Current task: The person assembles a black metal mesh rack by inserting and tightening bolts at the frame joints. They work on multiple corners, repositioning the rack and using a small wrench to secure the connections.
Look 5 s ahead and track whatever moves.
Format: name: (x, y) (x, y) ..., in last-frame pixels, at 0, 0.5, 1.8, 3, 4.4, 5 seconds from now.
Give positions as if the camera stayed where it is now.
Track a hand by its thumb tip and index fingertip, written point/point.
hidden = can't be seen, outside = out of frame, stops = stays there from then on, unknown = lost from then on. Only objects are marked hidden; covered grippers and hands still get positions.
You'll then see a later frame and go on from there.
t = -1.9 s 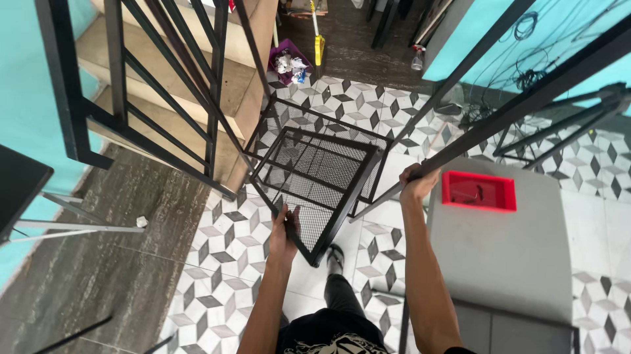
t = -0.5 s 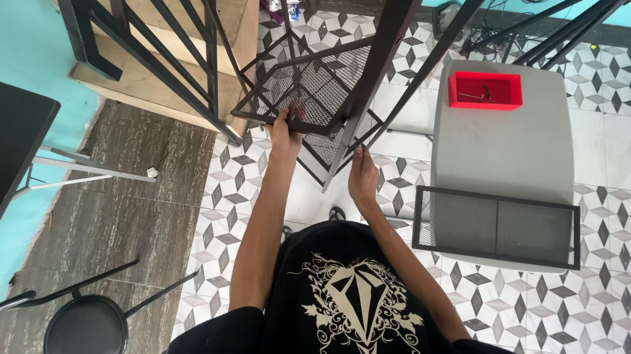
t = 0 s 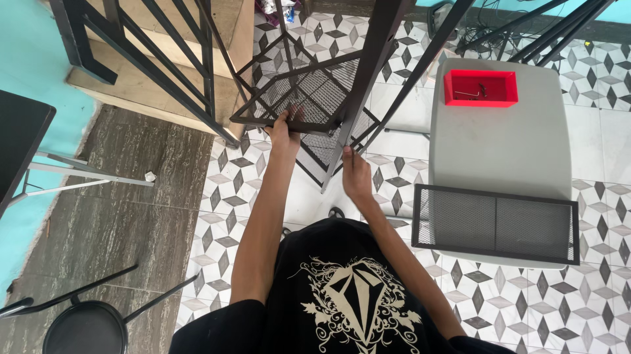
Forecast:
black mesh shelf panel: (311, 90) (306, 96) (310, 93) (312, 98) (314, 40) (303, 39)
black metal rack frame: (315, 110) (308, 100) stops
small hex wrench: hidden hidden (369, 147) (380, 152) (371, 156) (369, 160)
left hand: (283, 109)/(284, 108) (286, 115)/(262, 118) (287, 109)/(266, 112) (293, 113)/(268, 121) (305, 66)/(283, 73) (301, 63)/(279, 69)
right hand: (346, 149)/(343, 161) (353, 145)/(353, 152) (355, 144)/(360, 143) (356, 144)/(362, 152) (346, 145)/(350, 147) (347, 146)/(351, 147)

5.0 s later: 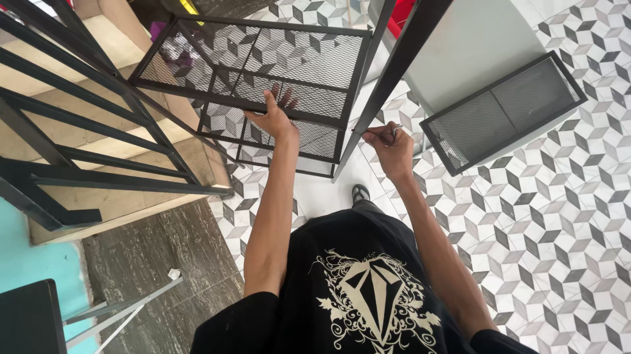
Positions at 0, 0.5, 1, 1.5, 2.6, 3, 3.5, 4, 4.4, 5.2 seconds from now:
black mesh shelf panel: (252, 69) (247, 67) (250, 67) (247, 64) (252, 78) (253, 76) (253, 75) (256, 62) (265, 64) (262, 63)
small dark bolt: (358, 133) (360, 133) (360, 130) (361, 130) (356, 128) (359, 127) (360, 129) (364, 127) (372, 127) (372, 126)
left hand: (267, 92)/(245, 110) (267, 89)/(245, 109) (267, 89)/(246, 106) (269, 89)/(248, 110) (267, 107)/(264, 103) (270, 102)/(267, 102) (272, 98)/(269, 96) (277, 96)/(276, 92) (280, 97)/(281, 95) (281, 96)/(283, 94)
right hand: (366, 134)/(370, 133) (366, 134)/(371, 134) (367, 134)/(372, 133) (367, 131)/(372, 131) (364, 131)/(368, 130) (366, 127)/(370, 126) (365, 127)/(369, 127) (372, 123)/(379, 129) (376, 123)/(379, 128) (381, 124)/(381, 123)

